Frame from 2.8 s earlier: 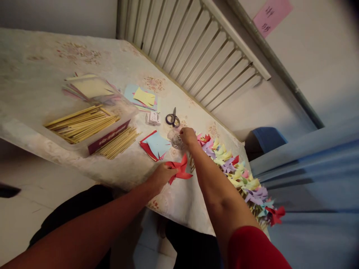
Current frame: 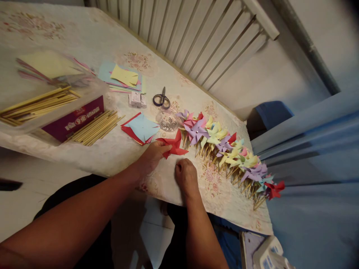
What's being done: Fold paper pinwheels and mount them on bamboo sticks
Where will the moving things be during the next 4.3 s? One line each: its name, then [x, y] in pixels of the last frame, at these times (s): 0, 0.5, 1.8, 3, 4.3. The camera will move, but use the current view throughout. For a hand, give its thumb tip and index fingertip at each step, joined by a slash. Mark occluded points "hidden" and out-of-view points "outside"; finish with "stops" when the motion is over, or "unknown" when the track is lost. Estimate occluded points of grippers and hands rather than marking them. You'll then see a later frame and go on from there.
red paper pinwheel: [174, 146] [175, 147] [178, 151] stops
left hand: [173, 147]/[171, 148] [174, 148]/[171, 151] [180, 154]/[177, 157] [180, 154]/[179, 155] [177, 154]/[175, 157]
right hand: [180, 165]/[176, 167] [180, 165]/[177, 167] [183, 157]/[180, 159] stops

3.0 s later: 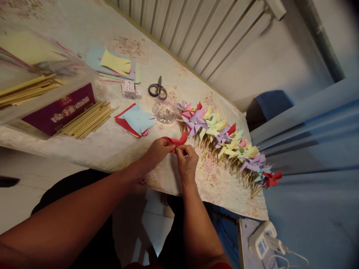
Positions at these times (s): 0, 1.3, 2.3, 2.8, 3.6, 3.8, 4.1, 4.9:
left hand: [177, 146]/[176, 147] [174, 147]/[173, 149] stops

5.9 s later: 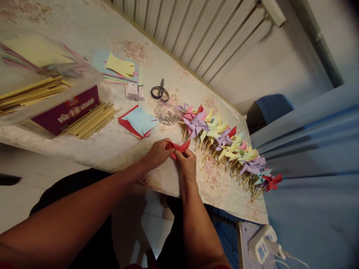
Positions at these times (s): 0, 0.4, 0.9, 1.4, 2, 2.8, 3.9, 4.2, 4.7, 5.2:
red paper pinwheel: [178, 148] [178, 149] [178, 149] [178, 149] [179, 149] [178, 150] [175, 146] [176, 148] [175, 154] [174, 154]
left hand: [173, 149]/[174, 149] [173, 150]/[173, 151] [173, 150]/[172, 152] [173, 150]/[172, 151] [173, 151]/[172, 152] [176, 152]/[175, 151] [174, 147]/[174, 145] [174, 150]/[174, 146] [172, 157]/[173, 152] [169, 157]/[169, 153]
right hand: [174, 150]/[174, 150] [174, 151]/[174, 150] [174, 152]/[174, 151] [174, 151]/[174, 150] [174, 152]/[174, 150] [175, 153]/[174, 150] [181, 147]/[178, 149] [177, 147]/[176, 151] [166, 152]/[169, 152] [165, 153]/[168, 152]

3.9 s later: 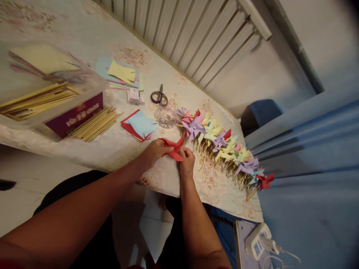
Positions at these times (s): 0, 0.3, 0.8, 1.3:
red paper pinwheel: [175, 148] [175, 150] [175, 155] [174, 156]
left hand: [174, 149]/[174, 147] [174, 152]/[174, 148] [173, 158]/[173, 154] [170, 158]/[169, 154]
right hand: [180, 149]/[177, 151] [176, 149]/[175, 153] [166, 154]/[168, 154] [165, 155]/[168, 154]

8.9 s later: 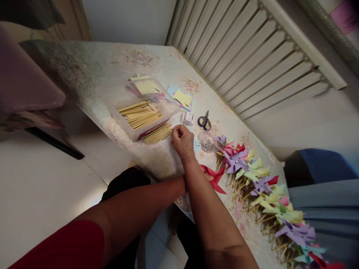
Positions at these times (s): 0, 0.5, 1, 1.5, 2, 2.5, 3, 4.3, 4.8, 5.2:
red paper pinwheel: hidden hidden hidden [202, 190] [190, 210] [180, 217] [185, 216] stops
bamboo stick: hidden hidden [211, 220] [230, 244] [228, 254] [228, 259] outside outside outside outside
right hand: [175, 131]/[172, 131] [177, 131]/[175, 132] [219, 222]/[213, 222] [243, 243]/[232, 242] [242, 250]/[236, 234] [241, 253]/[236, 241] outside outside outside outside

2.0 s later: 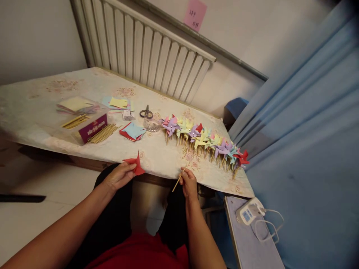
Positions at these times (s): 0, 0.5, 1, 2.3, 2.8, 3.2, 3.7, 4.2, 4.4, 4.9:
red paper pinwheel: [136, 165] [133, 173] [138, 172] stops
bamboo stick: [178, 180] [178, 182] [186, 184] [191, 184] [190, 184] [188, 184] [187, 185] [186, 191] stops
left hand: [139, 165]/[139, 162] [135, 174]/[134, 169] [140, 174]/[139, 169] stops
right hand: [182, 172]/[181, 169] [182, 173]/[181, 171] [188, 174]/[188, 167] [192, 175]/[189, 177] [191, 176]/[190, 179] [189, 176]/[188, 177] [189, 175]/[187, 176] [189, 176]/[187, 173] stops

